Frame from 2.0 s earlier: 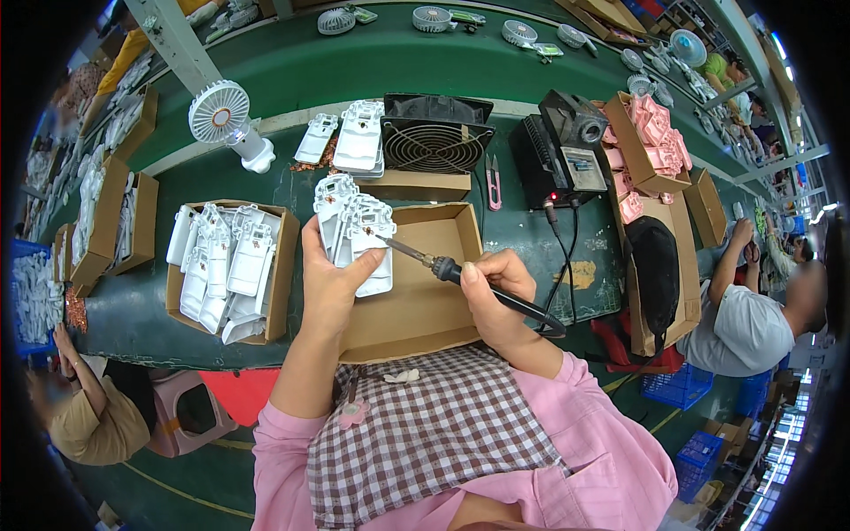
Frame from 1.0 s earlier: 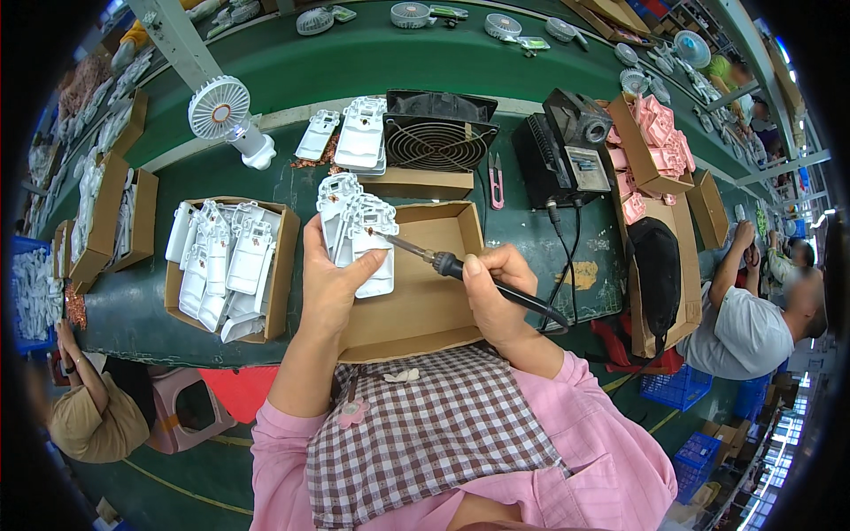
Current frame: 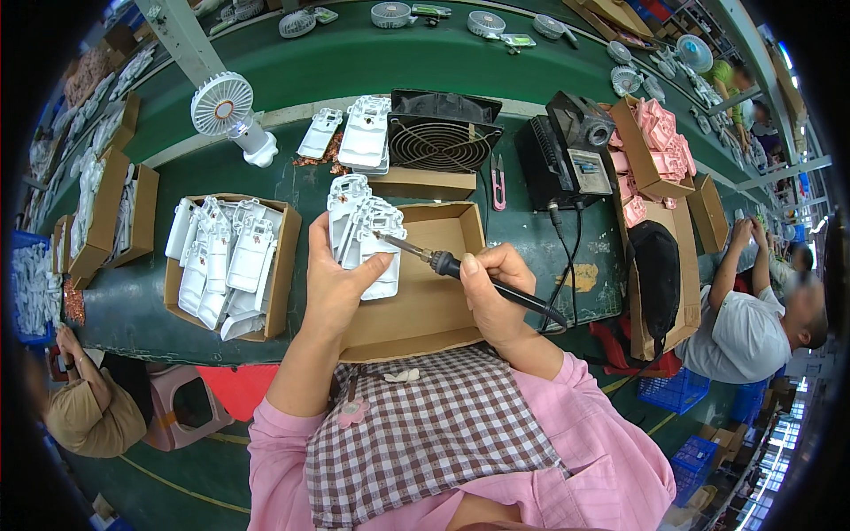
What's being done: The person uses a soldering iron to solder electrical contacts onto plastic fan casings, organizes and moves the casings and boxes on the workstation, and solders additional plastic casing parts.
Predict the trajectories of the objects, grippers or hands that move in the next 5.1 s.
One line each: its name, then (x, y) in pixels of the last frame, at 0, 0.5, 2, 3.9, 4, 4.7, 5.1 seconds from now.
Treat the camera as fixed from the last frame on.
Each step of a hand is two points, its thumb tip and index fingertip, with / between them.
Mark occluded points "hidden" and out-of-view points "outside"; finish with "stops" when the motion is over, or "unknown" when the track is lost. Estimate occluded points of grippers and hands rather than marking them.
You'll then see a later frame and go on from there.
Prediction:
black soldering iron: (454, 267) (484, 272) (462, 273) (475, 274) (474, 276) (454, 277) (458, 276)
right hand: (465, 264)/(472, 270) (507, 272)/(505, 271) (474, 267)/(482, 278) (489, 275)/(497, 278) (488, 275)/(495, 278) (462, 274)/(474, 279) (465, 272)/(477, 278)

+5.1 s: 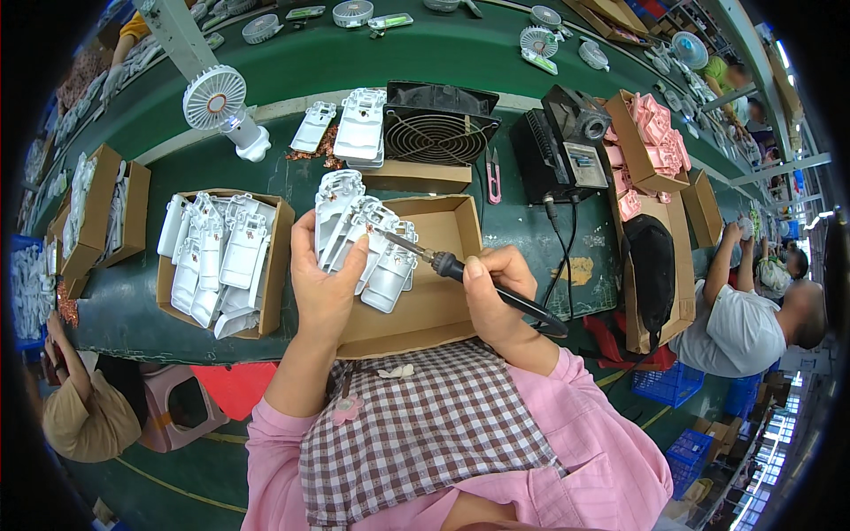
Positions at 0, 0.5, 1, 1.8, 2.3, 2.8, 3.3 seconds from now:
right hand: (463, 266)/(474, 271) (466, 263)/(476, 271) (464, 262)/(474, 270) (486, 269)/(492, 275) (462, 270)/(471, 276) stops

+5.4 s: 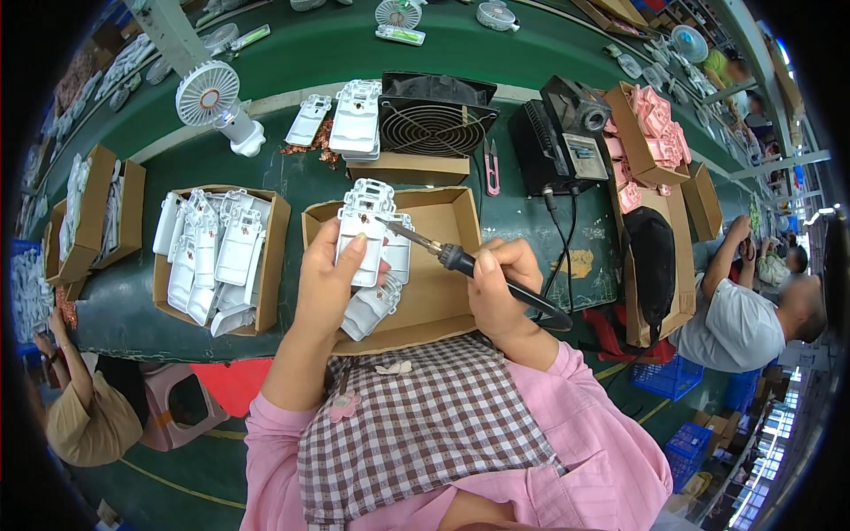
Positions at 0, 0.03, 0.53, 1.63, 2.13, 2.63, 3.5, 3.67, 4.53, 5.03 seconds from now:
black soldering iron: (464, 263) (465, 264) (463, 271) (447, 268) (449, 266) (450, 265) (469, 262) (467, 262) (459, 261) (455, 261)
right hand: (476, 257)/(485, 266) (480, 259)/(487, 267) (480, 267)/(488, 273) (453, 262)/(467, 269) (457, 264)/(471, 270) (458, 261)/(470, 266) (483, 257)/(489, 264) (483, 259)/(489, 264) unknown

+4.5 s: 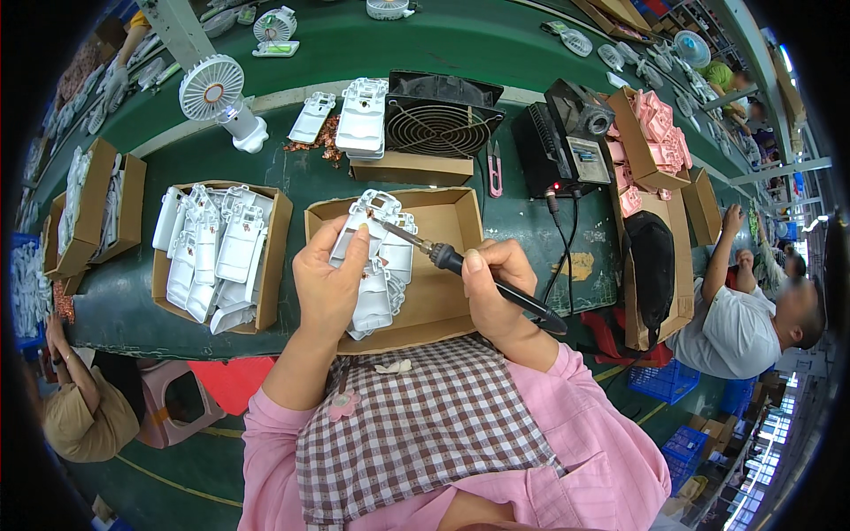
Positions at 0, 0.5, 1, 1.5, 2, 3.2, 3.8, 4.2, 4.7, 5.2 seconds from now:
stack of white plastic fan casings: (361, 227) (361, 226) (364, 229) (379, 233) (380, 270) stops
stack of white plastic fan casings: (197, 244) (197, 244) (197, 244) (197, 244) (201, 232) (185, 262) (150, 265) (308, 222) (355, 212) (357, 213)
left hand: (364, 232)/(365, 219) (366, 232)/(369, 222) (372, 235)/(375, 225) (378, 245)/(372, 236) (217, 251)/(190, 235) (191, 274)/(169, 260) (157, 278)/(157, 259) (313, 236)/(319, 204) (360, 226)/(345, 203) (362, 230)/(347, 204)

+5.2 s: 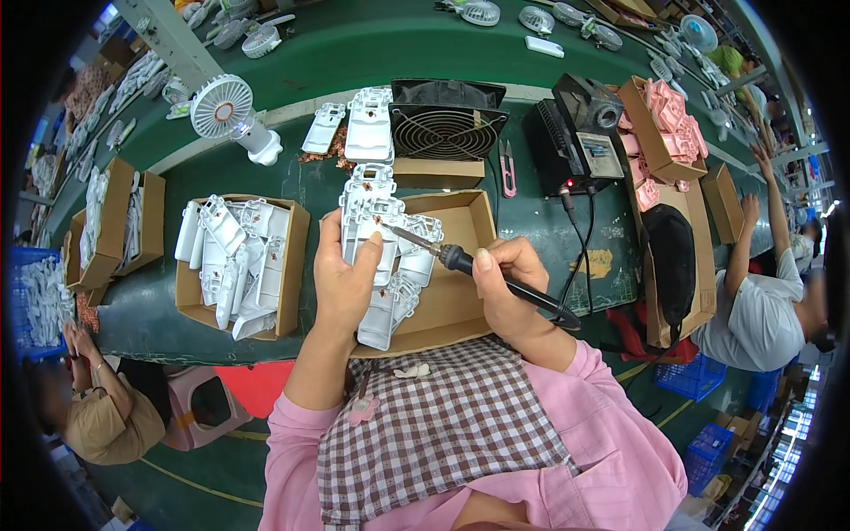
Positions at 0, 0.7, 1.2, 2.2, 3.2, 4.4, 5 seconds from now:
right hand: (475, 260)/(485, 264) (481, 257)/(490, 264) (478, 258)/(487, 263) (489, 269)/(498, 270) (469, 261)/(481, 267) (470, 262)/(481, 264) (479, 259)/(488, 264)

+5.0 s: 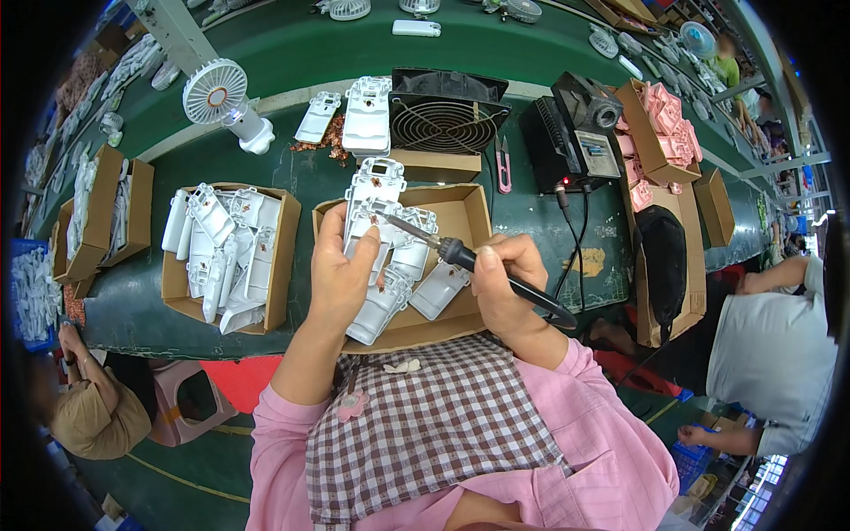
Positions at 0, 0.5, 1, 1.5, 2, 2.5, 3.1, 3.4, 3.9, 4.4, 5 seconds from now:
black soldering iron: (464, 256) (486, 259) (484, 256) (485, 258) (474, 260) (456, 256) stops
stack of white plastic fan casings: (373, 212) (372, 203) (356, 231) (366, 238) (364, 237) stops
left hand: (375, 228)/(369, 209) (368, 209)/(378, 200) (358, 236)/(367, 199) (369, 223)/(369, 195) stops
right hand: (476, 255)/(485, 260) (510, 265)/(511, 261) (512, 263)/(509, 254) (510, 262)/(507, 255) (495, 263)/(499, 259) (468, 254)/(477, 257) stops

